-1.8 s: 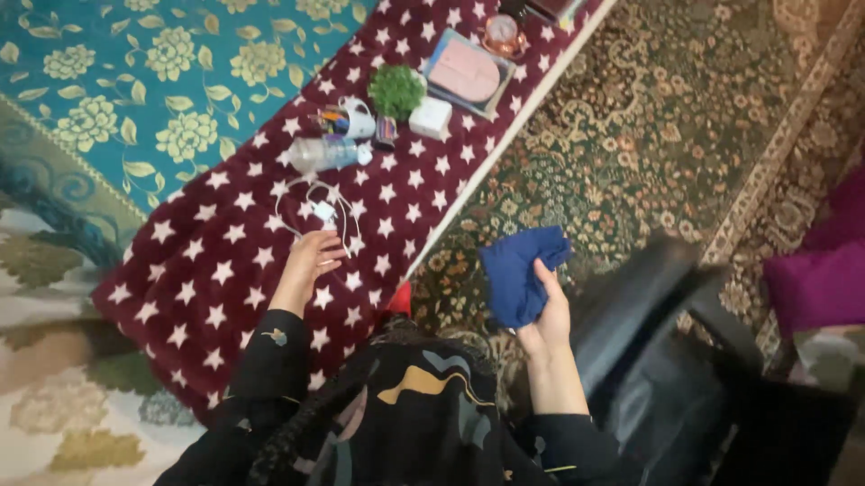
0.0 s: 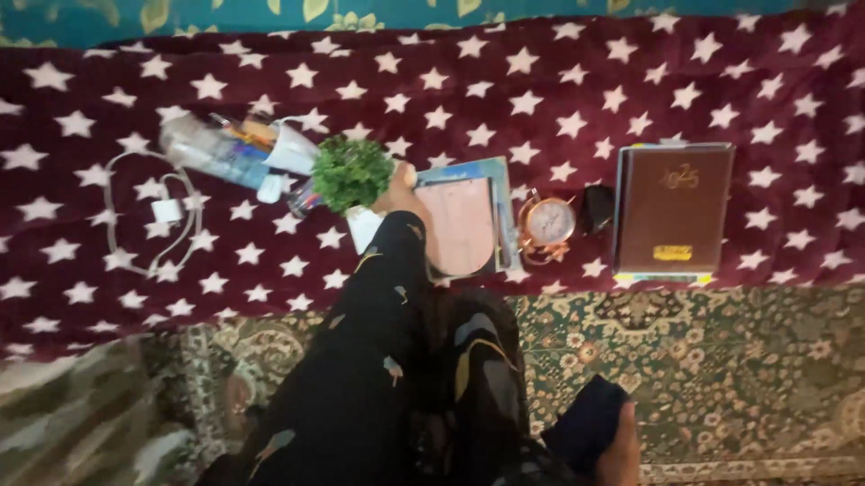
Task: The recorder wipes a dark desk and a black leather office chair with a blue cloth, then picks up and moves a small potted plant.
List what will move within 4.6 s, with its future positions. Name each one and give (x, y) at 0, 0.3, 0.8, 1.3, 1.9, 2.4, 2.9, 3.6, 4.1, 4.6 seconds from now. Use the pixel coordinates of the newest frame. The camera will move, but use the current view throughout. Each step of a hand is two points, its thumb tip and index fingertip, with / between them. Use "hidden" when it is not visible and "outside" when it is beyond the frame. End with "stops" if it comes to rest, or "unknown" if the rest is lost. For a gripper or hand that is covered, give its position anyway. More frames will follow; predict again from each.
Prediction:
small green potted plant: (354, 173) (353, 184) (347, 164) (368, 197) outside outside outside outside outside outside
blue cloth: (585, 423) (607, 398) (656, 342) (731, 258) outside outside outside outside outside outside
left hand: (390, 182)/(393, 186) (380, 158)/(380, 203) (396, 152)/(361, 198) (468, 237)/(391, 246) outside outside outside outside outside outside

